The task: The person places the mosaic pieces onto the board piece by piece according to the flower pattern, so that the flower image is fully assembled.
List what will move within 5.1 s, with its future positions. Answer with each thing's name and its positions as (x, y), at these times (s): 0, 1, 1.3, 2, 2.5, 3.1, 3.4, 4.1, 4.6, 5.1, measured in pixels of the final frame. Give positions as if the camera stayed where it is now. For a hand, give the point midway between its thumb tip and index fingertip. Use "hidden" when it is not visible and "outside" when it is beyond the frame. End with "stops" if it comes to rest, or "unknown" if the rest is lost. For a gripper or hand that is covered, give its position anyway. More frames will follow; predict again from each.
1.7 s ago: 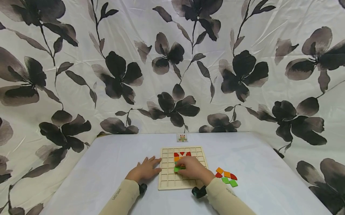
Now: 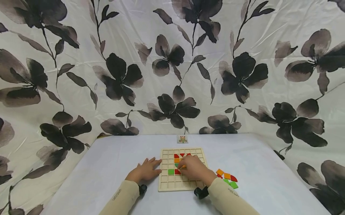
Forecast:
green square tile: (227, 182) (227, 182) (227, 182) (225, 181) (220, 178) (199, 173) (190, 176) (185, 177) stops
right hand: (174, 169) (203, 167) (212, 171) (219, 182) (213, 178) (192, 173) (183, 176) (178, 177) (179, 178) (194, 173)

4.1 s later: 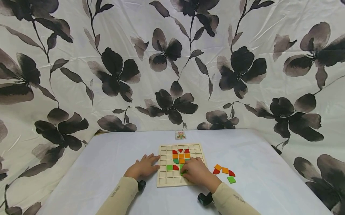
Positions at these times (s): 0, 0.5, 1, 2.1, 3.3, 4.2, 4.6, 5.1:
orange square tile: (225, 171) (225, 171) hidden (225, 170) (193, 172) stops
right hand: (177, 173) (177, 174) (192, 169) (218, 170) (186, 171) (188, 171) (207, 164) (214, 168)

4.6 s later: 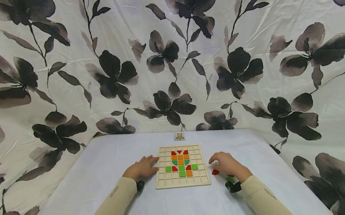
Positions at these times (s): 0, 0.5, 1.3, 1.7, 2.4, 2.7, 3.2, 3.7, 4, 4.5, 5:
orange square tile: hidden (217, 169) (196, 169) (180, 173) (176, 175) stops
red quarter-circle tile: (215, 173) (215, 173) (215, 173) (215, 173) (215, 173) (215, 173) (215, 173) (215, 173) (214, 172) (214, 172) (200, 171)
right hand: (205, 165) (212, 169) (190, 169) (175, 173) (170, 175) (170, 175) (183, 170) (205, 169) (209, 171) (207, 171) (195, 168)

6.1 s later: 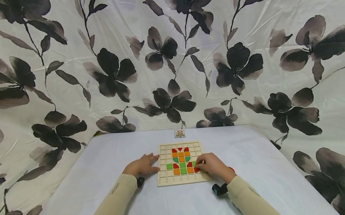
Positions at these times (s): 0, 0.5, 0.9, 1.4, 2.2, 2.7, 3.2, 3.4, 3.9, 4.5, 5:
red quarter-circle tile: (232, 169) (231, 169) (231, 170) (230, 168) (201, 161) (182, 164) (173, 168) (170, 170) stops
right hand: (191, 165) (214, 164) (223, 166) (222, 168) (195, 161) (176, 167) (166, 170) (164, 171) stops

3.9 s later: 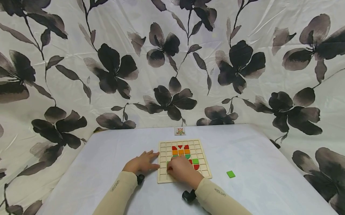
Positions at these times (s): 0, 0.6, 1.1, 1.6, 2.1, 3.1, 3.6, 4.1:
green square tile: (231, 174) (231, 174) (231, 174) (231, 174) (227, 173) (221, 169) (192, 173) (185, 175)
right hand: (163, 170) (163, 169) (164, 169) (165, 167) (196, 161) (214, 170) (186, 174) (178, 176)

